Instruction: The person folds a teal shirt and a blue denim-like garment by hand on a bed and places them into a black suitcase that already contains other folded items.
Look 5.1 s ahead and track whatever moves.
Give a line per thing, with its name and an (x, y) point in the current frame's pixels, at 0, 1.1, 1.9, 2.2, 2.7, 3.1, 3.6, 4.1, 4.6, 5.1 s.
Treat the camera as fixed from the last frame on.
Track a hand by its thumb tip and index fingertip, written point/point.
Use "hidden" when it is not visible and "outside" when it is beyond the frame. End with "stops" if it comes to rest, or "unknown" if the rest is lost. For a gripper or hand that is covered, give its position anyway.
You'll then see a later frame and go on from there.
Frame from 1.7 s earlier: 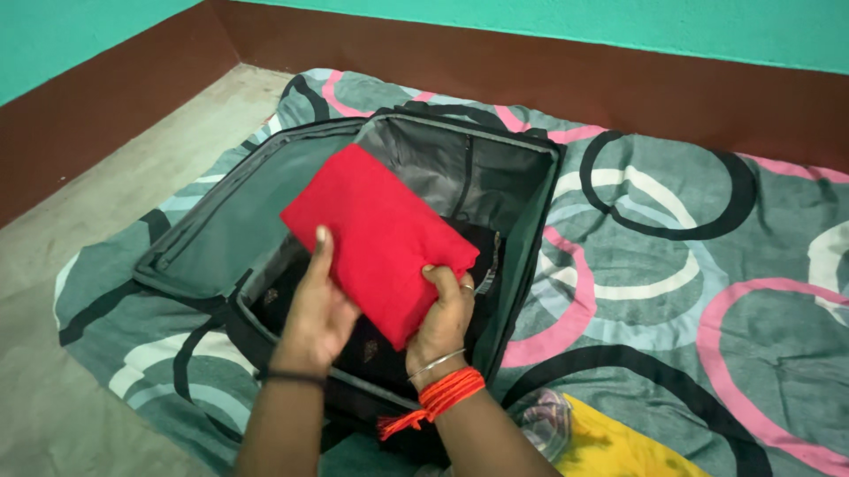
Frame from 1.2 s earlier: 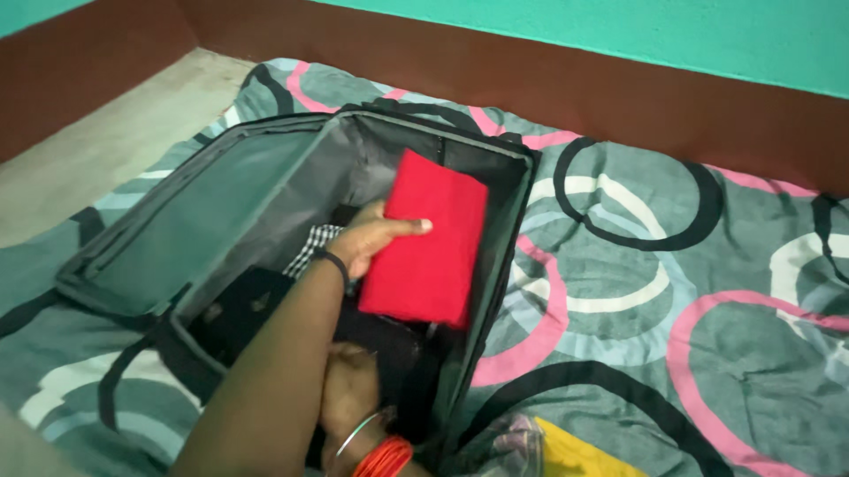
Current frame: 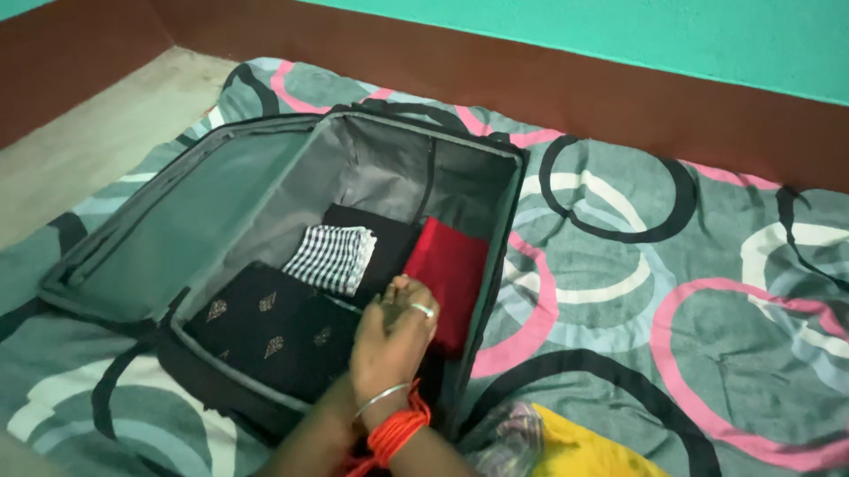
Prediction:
teal garment: hidden outside outside outside (656, 396) (638, 365) (680, 334) (675, 359) (666, 355) (682, 361)
left hand: (433, 312)/(425, 301) (680, 391)/(636, 351) (671, 384)/(645, 365) (761, 426)/(741, 405) (558, 310)/(561, 295) (580, 298)/(584, 287) (606, 313)/(601, 298) (630, 350)/(629, 337) (611, 343)/(611, 332) (740, 451)/(724, 409)
right hand: (380, 304)/(394, 284) (840, 462)/outside outside outside/(809, 441) outside/(768, 437) (757, 415)/(762, 404) (789, 396)/(799, 362) (709, 449)/(713, 446) outside (766, 424)/(712, 407)

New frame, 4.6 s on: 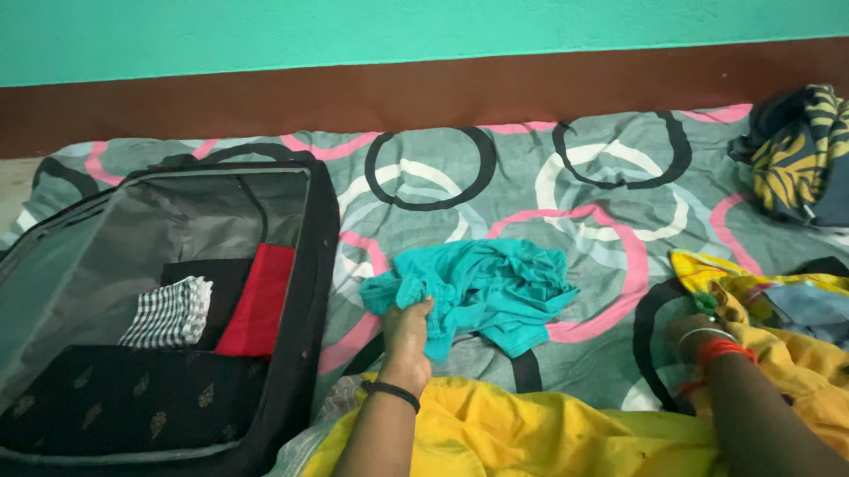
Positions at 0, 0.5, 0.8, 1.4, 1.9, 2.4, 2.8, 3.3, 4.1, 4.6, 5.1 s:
teal garment: (474, 291) (482, 291) (491, 291) (513, 305) (525, 308) (533, 315) (519, 306) (532, 307) (536, 300) (513, 296) (510, 288)
mustard yellow garment with dark buttons: (789, 384) (772, 381) stops
left hand: (431, 297)/(431, 289) (524, 342)/(519, 317) (499, 317)/(487, 297) (491, 332)/(476, 315) (495, 330)/(462, 313) (493, 325)/(483, 315) (515, 349)/(529, 343) (498, 329)/(496, 310) (506, 364)/(490, 288) (485, 328)/(446, 271) (507, 341)/(443, 288)
right hand: (678, 341)/(677, 336) (540, 315)/(520, 319) (536, 335)/(532, 303) (583, 321)/(569, 293) (564, 315)/(583, 294) (581, 308)/(585, 281) (539, 367)/(519, 337) (590, 284)/(584, 266) (577, 280)/(582, 258) (537, 299)/(542, 278) (515, 319)/(518, 293)

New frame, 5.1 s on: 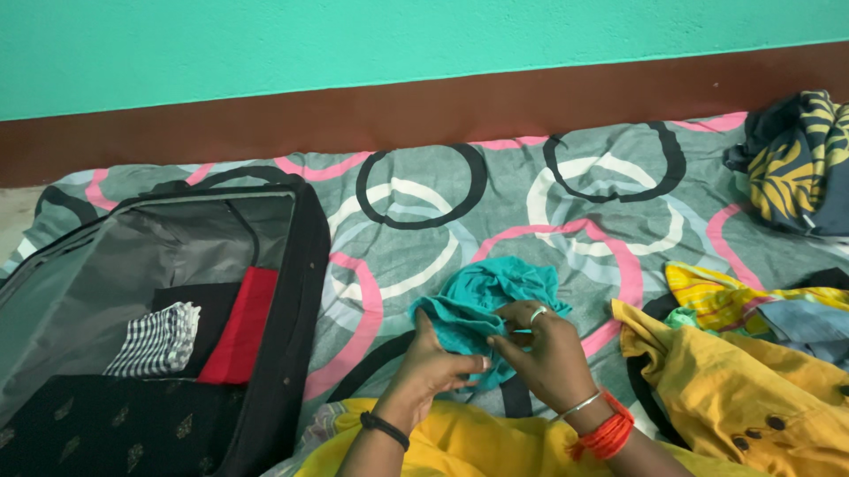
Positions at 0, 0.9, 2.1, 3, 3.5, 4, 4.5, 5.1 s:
teal garment: (488, 309) (490, 309) (496, 341) (496, 350) (479, 362) (537, 295) (593, 137) (719, 95)
left hand: (485, 364)/(425, 308) (467, 325)/(439, 301) (466, 386)/(466, 316) (475, 372)/(456, 323) (469, 371)/(444, 334) (525, 343)/(529, 271) (441, 182)/(412, 124) (444, 179)/(445, 144)
right hand: (493, 341)/(496, 314) (477, 359)/(469, 349) (521, 351)/(539, 330) (468, 371)/(451, 312) (487, 344)/(465, 304) (516, 126)/(464, 86) unknown

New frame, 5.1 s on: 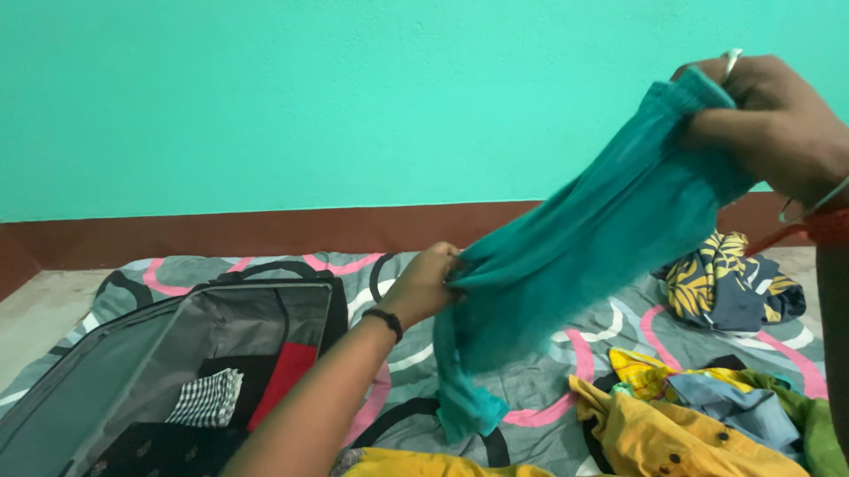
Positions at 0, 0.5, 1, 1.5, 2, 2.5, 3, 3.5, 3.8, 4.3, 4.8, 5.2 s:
teal garment: (564, 258) (570, 348) (481, 379) (465, 378) (467, 382) (466, 384) (465, 383) (477, 373) (477, 375) (491, 349) (492, 325) (497, 328)
left hand: (451, 277)/(453, 259) (466, 394)/(462, 366) (453, 363)/(458, 364) (446, 373)/(449, 375) (449, 369)/(452, 371) (443, 361)/(442, 365) (441, 361)/(443, 363) (446, 355)/(447, 344) (448, 351)/(446, 364) (459, 329)/(454, 321) (446, 244)/(449, 241) (453, 245)/(451, 235)
right hand: (690, 131)/(673, 116) (648, 260)/(619, 238) (539, 343)/(501, 362) (525, 385)/(521, 383) (498, 394)/(502, 399) (515, 379)/(513, 376) (511, 392)/(507, 386) (534, 351)/(537, 341) (518, 360)/(523, 332) (547, 316)/(547, 288) (586, 241)/(592, 208) (566, 249)/(564, 218)

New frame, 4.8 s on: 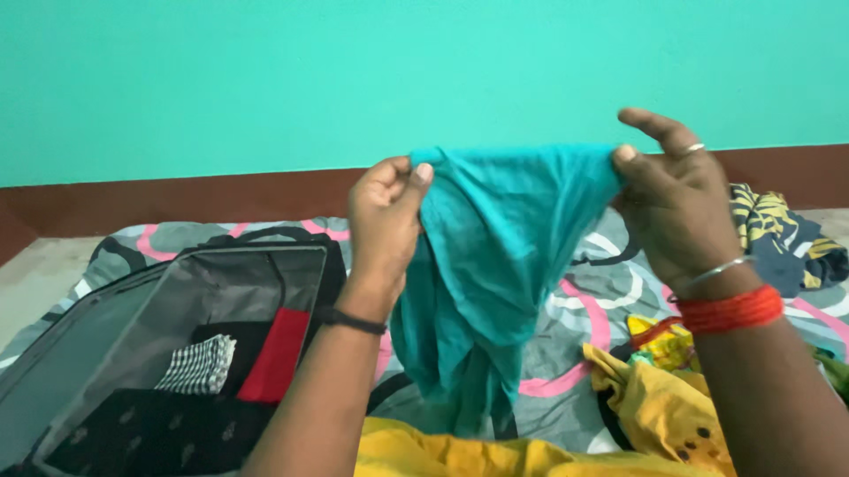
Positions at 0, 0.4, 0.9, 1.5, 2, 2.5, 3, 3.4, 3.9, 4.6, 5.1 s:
teal garment: (488, 265) (494, 266) (504, 262) (491, 303) (491, 222) (490, 265) (508, 247) (488, 301) (480, 317) (475, 325) (477, 325)
left hand: (434, 168)/(438, 166) (441, 164)/(439, 155) (472, 143)/(471, 124) (461, 186)/(475, 202) (440, 114)/(433, 146) (470, 176)/(470, 170) (472, 168)/(475, 162) (432, 207)/(424, 206) (483, 391)/(481, 382) (467, 355)/(464, 368) (464, 360)/(453, 358)
right hand: (606, 159)/(614, 121) (580, 166)/(579, 133) (609, 134)/(607, 94) (560, 189)/(545, 168) (591, 107)/(565, 103) (540, 173)/(548, 120) (606, 152)/(600, 125) (519, 213)/(530, 199) (507, 352)/(515, 339) (492, 356)/(498, 363) (496, 366)/(503, 377)

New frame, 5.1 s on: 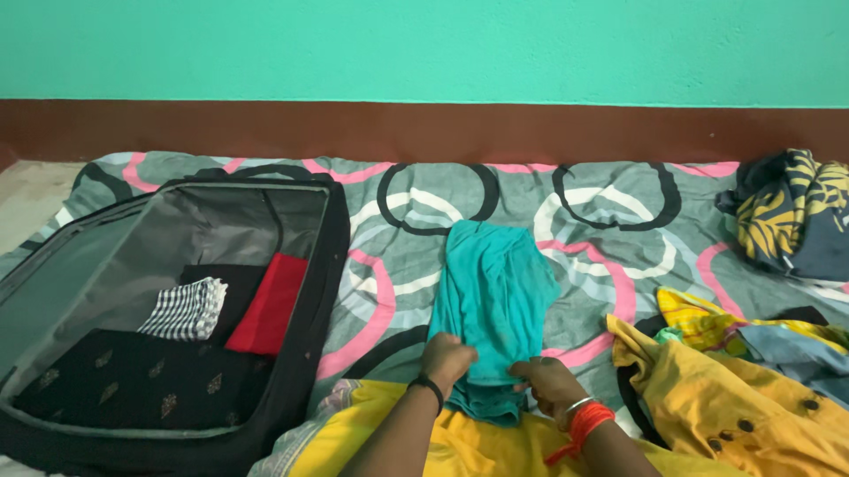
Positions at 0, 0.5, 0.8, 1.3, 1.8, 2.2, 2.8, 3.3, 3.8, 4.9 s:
teal garment: (492, 315) (492, 313) (490, 314) (491, 315) (494, 316) (497, 322) (498, 308) (490, 294) (492, 291) (507, 299)
left hand: (475, 355)/(463, 352) (485, 382)/(459, 349) (486, 361)/(465, 334) (458, 374)/(428, 346) (486, 371)/(446, 342) (490, 375)/(491, 364) (487, 370)/(520, 345) (489, 361)/(520, 328) (497, 336)/(514, 305) (486, 227)/(483, 208)
right hand: (513, 365)/(519, 377) (504, 375)/(519, 374) (504, 368)/(509, 372) (493, 378)/(513, 387) (502, 366)/(528, 340) (510, 355)/(505, 341) (477, 316)/(460, 290) (464, 246)/(462, 224) (477, 240)/(480, 217) (493, 228)/(501, 209)

